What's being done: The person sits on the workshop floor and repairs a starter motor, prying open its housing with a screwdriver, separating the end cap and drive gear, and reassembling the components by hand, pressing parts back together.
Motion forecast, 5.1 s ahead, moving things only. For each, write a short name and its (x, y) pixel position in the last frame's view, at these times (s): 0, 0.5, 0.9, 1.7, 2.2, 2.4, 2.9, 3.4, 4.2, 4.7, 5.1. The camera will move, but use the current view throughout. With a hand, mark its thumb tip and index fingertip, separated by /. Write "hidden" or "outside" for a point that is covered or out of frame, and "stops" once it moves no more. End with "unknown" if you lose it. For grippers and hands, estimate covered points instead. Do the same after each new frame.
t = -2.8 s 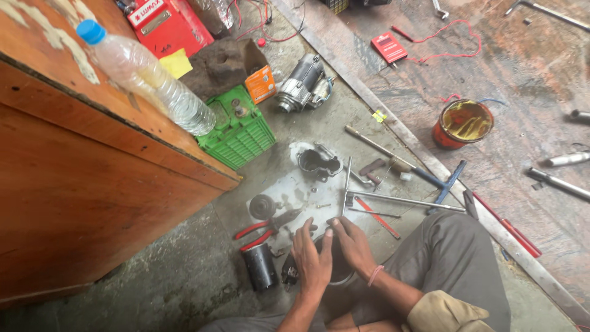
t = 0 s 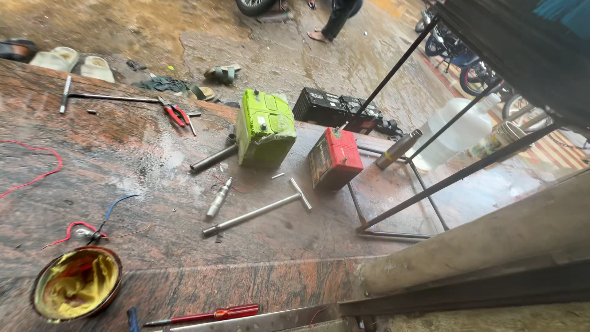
T-handle socket wrench with blue grip: (133, 320) (133, 320) (133, 320) (133, 320) outside outside (103, 229) hidden hidden hidden hidden

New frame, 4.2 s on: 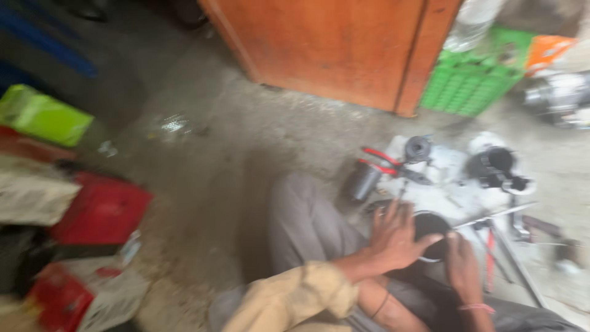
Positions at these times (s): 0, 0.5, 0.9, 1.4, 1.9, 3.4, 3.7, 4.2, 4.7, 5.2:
starter drive gear assembly: (418, 149) (418, 149) (418, 149) (416, 149) (413, 149) (411, 148) (410, 149) (406, 154) (415, 142) (416, 145)
left hand: (441, 239)/(409, 200) (395, 170)/(385, 146) (419, 169)/(409, 121) (415, 168)/(407, 123) (414, 166)/(402, 124) (411, 164)/(400, 121) (410, 164)/(401, 121) (409, 168)/(401, 124) (416, 154)/(407, 117) (418, 153)/(410, 120)
right hand: (451, 229)/(449, 228) (453, 220)/(454, 214) (447, 212)/(449, 203) (442, 208)/(442, 200) (445, 216)/(442, 206) (473, 224)/(447, 222) (474, 225)/(449, 224) (472, 229)/(447, 225) (467, 233)/(455, 233) (467, 234)/(445, 232)

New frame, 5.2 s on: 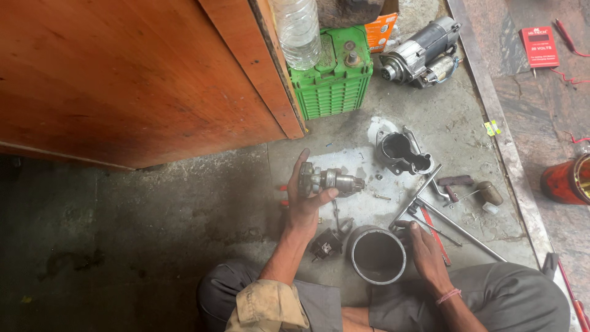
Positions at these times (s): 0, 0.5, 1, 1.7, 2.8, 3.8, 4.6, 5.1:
starter drive gear assembly: (329, 182) (327, 183) (328, 186) (335, 192) (338, 216) (361, 255) stops
left hand: (336, 193)/(311, 151) (334, 187)/(318, 160) (341, 195)/(321, 160) (346, 202)/(326, 160) (340, 230)/(340, 176) (371, 286)/(371, 216) (373, 272)/(376, 218) (375, 264)/(379, 225)
right hand: (415, 223)/(396, 225) (411, 225)/(393, 228) (420, 222)/(424, 214) (448, 199)/(448, 191) (447, 230)/(441, 216) (390, 301)/(389, 286) (380, 291)/(381, 279) (382, 277)/(386, 267)

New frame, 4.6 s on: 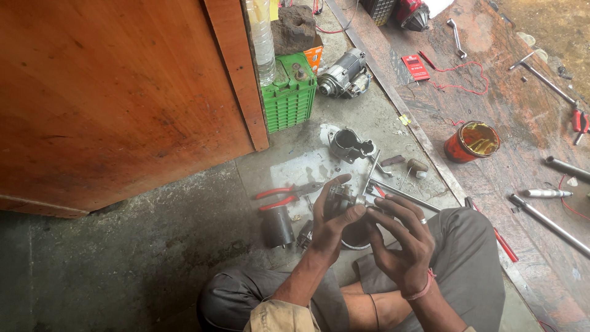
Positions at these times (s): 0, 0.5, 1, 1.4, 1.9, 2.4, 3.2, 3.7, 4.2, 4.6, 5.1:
left hand: (362, 209)/(351, 176) (360, 208)/(353, 185) (359, 208)/(352, 197) (363, 210)/(356, 200) (366, 214)/(360, 206) (363, 209)/(359, 202) (366, 212)/(356, 203) (357, 208)/(361, 207) (361, 210)/(358, 203) (353, 206)/(351, 199) (356, 209)/(356, 203)
right hand: (370, 224)/(370, 209) (367, 219)/(369, 207) (368, 224)/(370, 218) (376, 218)/(373, 215) (374, 228)/(378, 222) (379, 239)/(373, 222) (374, 224)/(371, 222) (367, 244)/(362, 232) (367, 216)/(369, 219) (360, 229)/(363, 218) (361, 235)/(362, 225)

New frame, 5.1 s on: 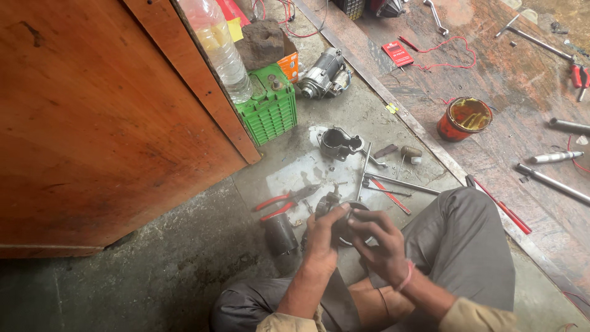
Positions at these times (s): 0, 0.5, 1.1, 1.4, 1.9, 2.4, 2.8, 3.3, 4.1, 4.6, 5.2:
starter drive gear assembly: (336, 208) (336, 211) (349, 214) (351, 212) (346, 209) (349, 211) (349, 212) (363, 229) (374, 259) (364, 241) (361, 239)
left hand: (344, 209)/(345, 202) (342, 209)/(338, 201) (359, 231)/(351, 189) (364, 226)/(349, 193) (359, 213)/(349, 197) (356, 212)/(352, 200) (359, 216)/(351, 201) (378, 238)/(368, 222) (396, 262)/(376, 240) (374, 239)/(368, 228) (376, 244)/(362, 226)
right hand: (353, 233)/(353, 223) (357, 231)/(359, 222) (372, 213)/(364, 216) (377, 211)/(371, 211) (364, 220)/(364, 211) (369, 232)/(367, 220) (373, 232)/(372, 223) (385, 255)/(385, 243) (398, 250)/(389, 253) (384, 252)/(382, 244) (387, 242)/(381, 241)

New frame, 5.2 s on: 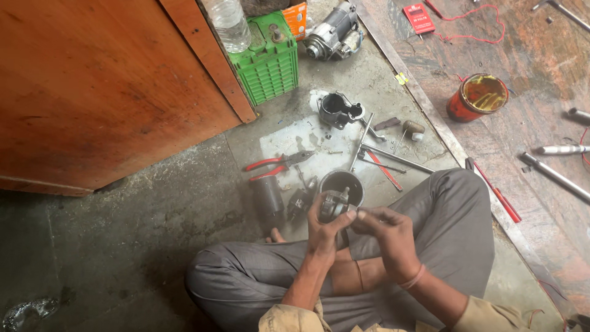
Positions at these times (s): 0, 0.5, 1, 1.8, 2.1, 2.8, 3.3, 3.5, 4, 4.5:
starter drive gear assembly: (339, 207) (337, 210) (345, 211) (346, 213) (355, 219) (353, 219) (351, 218) (349, 212) (349, 214) (347, 217)
left hand: (352, 213)/(342, 196) (349, 212)/(341, 196) (355, 221)/(345, 193) (361, 217)/(352, 201) (364, 237)/(353, 200) (369, 234)/(353, 201) (368, 230)/(352, 202) (365, 225)/(351, 198) (364, 223)/(348, 200) (362, 227)/(348, 202)
right hand: (364, 213)/(359, 212) (358, 229)/(358, 222) (366, 229)/(363, 221) (368, 231)/(365, 223) (381, 222)/(375, 224) (387, 226)/(380, 223) (373, 230)/(371, 224) (377, 217)/(368, 216) (372, 214)/(365, 212) (374, 217)/(363, 218)

